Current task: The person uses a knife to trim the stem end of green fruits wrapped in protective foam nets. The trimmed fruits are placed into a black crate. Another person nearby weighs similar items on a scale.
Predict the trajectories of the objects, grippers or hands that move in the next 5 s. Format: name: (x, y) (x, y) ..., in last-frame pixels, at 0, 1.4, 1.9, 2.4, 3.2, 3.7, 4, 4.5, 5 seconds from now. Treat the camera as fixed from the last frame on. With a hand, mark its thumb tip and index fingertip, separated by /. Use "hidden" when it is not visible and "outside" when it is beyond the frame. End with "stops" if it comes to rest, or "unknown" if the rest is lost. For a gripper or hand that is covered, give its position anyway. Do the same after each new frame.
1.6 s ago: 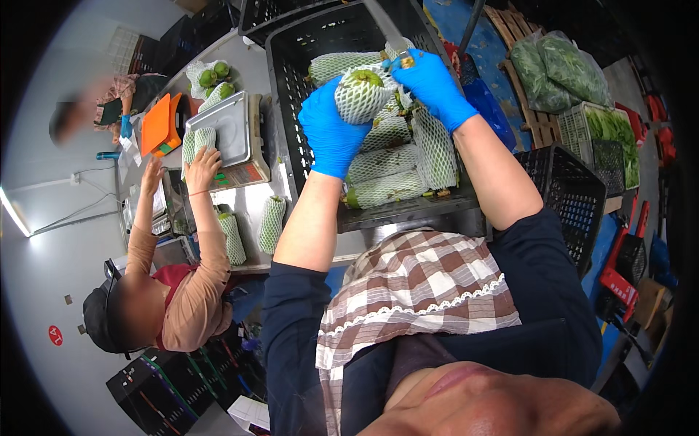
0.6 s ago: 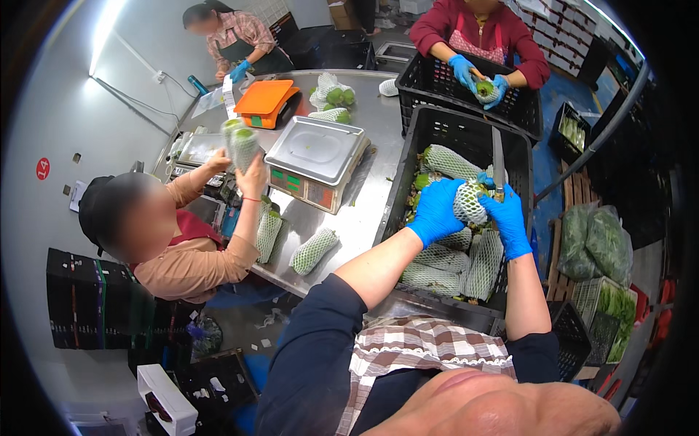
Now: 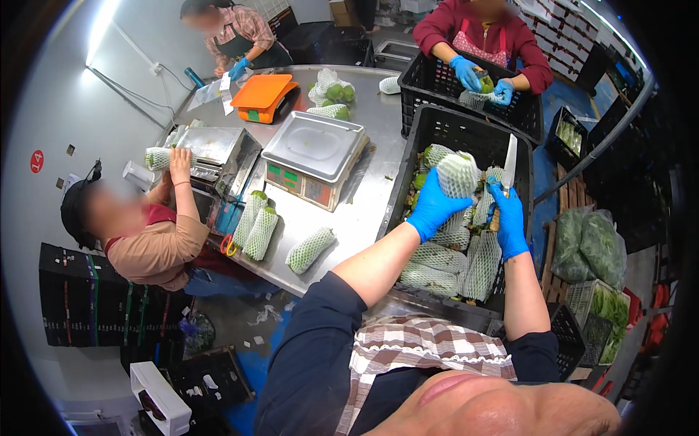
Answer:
knife with wooden handle: (508, 174) (496, 175) (460, 178) (458, 177) (466, 187) (472, 176) (470, 177) (462, 180) (479, 180)
green gourd in white foam net: (458, 180) (459, 213) (442, 202) (445, 207) (441, 198) (445, 197) (435, 195) (433, 184) (449, 172)
left hand: (471, 199)/(453, 166) (472, 224)/(471, 196) (462, 204)/(456, 181) (464, 213)/(457, 184) (452, 197)/(448, 173) (449, 183)/(450, 167) (417, 153)/(434, 152) (427, 157)/(411, 137) (457, 189)/(454, 186)
right hand: (491, 185)/(491, 181) (480, 188)/(477, 177) (473, 192)/(472, 198) (472, 193)/(475, 202) (473, 192)/(476, 205) (475, 189)/(471, 200) (460, 192)/(453, 196) (447, 212)/(446, 199) (462, 199)/(458, 195)

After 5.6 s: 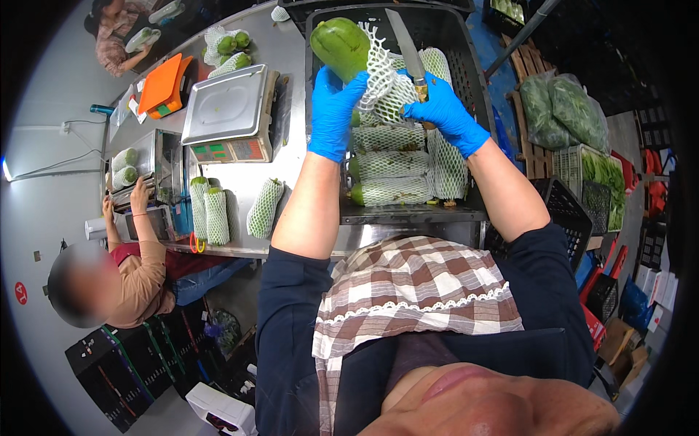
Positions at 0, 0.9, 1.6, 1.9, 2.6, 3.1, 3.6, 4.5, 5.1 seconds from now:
knife with wooden handle: (412, 60) (409, 66) (409, 64) (401, 62) (424, 59) (419, 57) (416, 60) (403, 70) (428, 59)
green gourd in white foam net: (363, 68) (353, 75) (351, 73) (364, 70) (347, 76) (342, 84) (349, 79) (349, 78) (371, 56)
left hand: (364, 75)/(347, 59) (383, 92)/(351, 68) (390, 93)/(364, 71) (397, 102)/(373, 72) (371, 91)/(365, 73) (372, 97)/(359, 75) (350, 82)/(340, 63) (354, 79)/(338, 60) (350, 79)/(350, 74)
right hand: (397, 108)/(397, 81) (396, 93)/(396, 97) (403, 85)/(400, 77) (391, 86)/(394, 80) (406, 82)/(412, 78) (402, 84)/(401, 68) (390, 88)/(396, 76) (382, 99)/(387, 91) (406, 76)/(409, 78)

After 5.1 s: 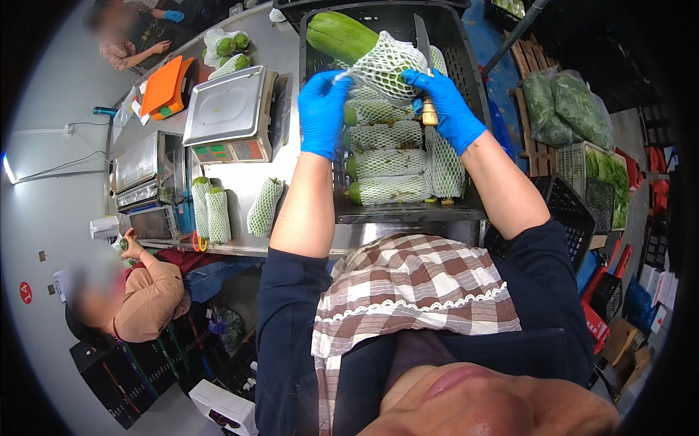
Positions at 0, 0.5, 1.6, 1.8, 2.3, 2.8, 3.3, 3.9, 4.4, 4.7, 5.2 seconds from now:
knife with wooden handle: (425, 57) (422, 59) (390, 64) (392, 62) (392, 62) (399, 64) (406, 66) (405, 59) (422, 45) (432, 43) (449, 48)
green gourd in white foam net: (367, 54) (362, 62) (363, 109) (374, 126) (381, 137) (385, 141) (367, 104) (362, 88) (379, 84) (396, 95) (382, 101)
left hand: (347, 79)/(347, 73) (402, 101)/(405, 104) (322, 72)/(337, 63) (340, 74)/(359, 70) (345, 74)/(380, 76) (388, 81)/(399, 75) (318, 70)/(342, 63) (315, 80)/(338, 70) (338, 75)/(364, 74) (360, 82)/(346, 68) (403, 118)/(386, 85)
right hand: (403, 74)/(406, 76) (398, 78)/(401, 76) (379, 103)/(375, 72) (384, 96)/(381, 76) (385, 88)/(386, 73) (393, 71)/(393, 76) (387, 77)/(387, 74) (379, 105)/(389, 59) (391, 91)/(400, 55) (404, 83)/(411, 59) (419, 69)/(414, 50)

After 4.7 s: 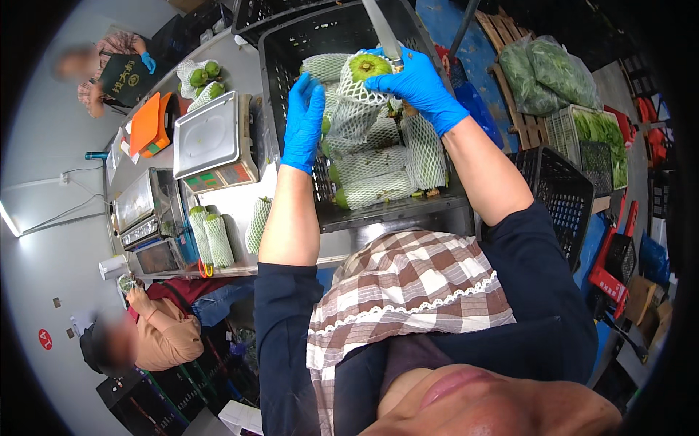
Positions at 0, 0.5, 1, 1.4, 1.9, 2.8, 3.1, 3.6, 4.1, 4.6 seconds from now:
knife with wooden handle: (387, 38) (403, 40) (395, 41) (374, 51) (374, 52) (377, 52) (378, 53) (360, 65) (406, 33) (376, 78)
green gourd in white foam net: (360, 98) (348, 107) (335, 108) (336, 108) (341, 119) (339, 96) (341, 95) (341, 93) (291, 113) (224, 219)
left hand: (325, 92)/(311, 80) (372, 120)/(352, 89) (372, 114)/(345, 87) (366, 121)/(338, 92) (369, 126)/(351, 93) (363, 115)/(334, 90) (355, 116)/(328, 93) (348, 117)/(323, 95) (315, 83)/(321, 75) (235, 191)/(233, 184)
right hand: (365, 85)/(370, 58) (376, 68)/(369, 49) (377, 67)/(376, 55) (363, 84)/(364, 70) (364, 85)/(365, 75) (362, 82)/(364, 72) (365, 83)/(368, 80) (358, 84)/(363, 86) (392, 53)/(394, 57) (383, 96)/(376, 89)

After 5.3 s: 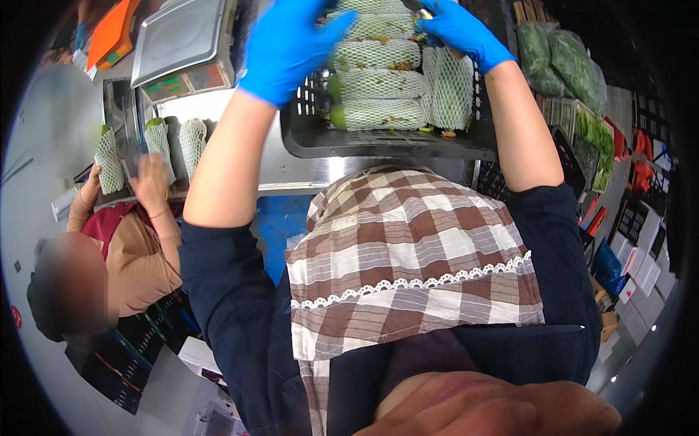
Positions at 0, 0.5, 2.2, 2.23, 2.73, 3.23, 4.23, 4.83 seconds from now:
knife with wooden handle: (417, 9) hidden outside outside outside outside outside outside
green gourd in white foam net: (377, 85) (368, 86) (353, 14) (353, 15) (345, 14) (312, 6) (388, 23) (335, 14)
left hand: (344, 21)/outside (352, 89)/(335, 74) (353, 50)/(327, 12) (353, 50)/(328, 12) (350, 46)/(327, 14) (344, 23)/outside (370, 10)/outside (367, 23)/outside
right hand: (417, 21)/(409, 16) (402, 4)/(396, 1) (358, 13)/outside (357, 17)/outside (370, 0)/outside (393, 5)/(406, 10) outside outside

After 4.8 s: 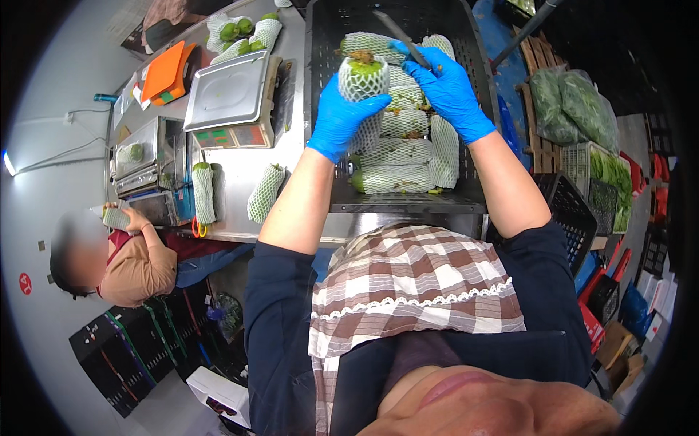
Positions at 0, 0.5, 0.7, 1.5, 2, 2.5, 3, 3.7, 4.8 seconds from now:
knife with wooden handle: (410, 46) (383, 75) (383, 74) (406, 49) (409, 53) (431, 43) (413, 71) (429, 51) (402, 63)
green gourd in white foam net: (364, 93) (366, 93) (369, 93) (381, 91) (382, 94) (385, 95) (399, 108) (387, 92) (389, 98)
left hand: (389, 99)/(368, 70) (391, 107)/(368, 75) (392, 109)/(369, 76) (399, 112)/(377, 77) (400, 116)/(375, 83) (400, 117)/(381, 87) (403, 129)/(389, 98) (402, 116)/(380, 82) (397, 120)/(377, 91)
right hand: (406, 67)/(400, 54) (402, 85)/(399, 82) (407, 85)/(403, 83) (395, 74)/(402, 73) (395, 81)/(399, 81) (416, 70)/(419, 70) (414, 95)/(418, 96) (425, 75)/(426, 79) (397, 86)/(403, 84)

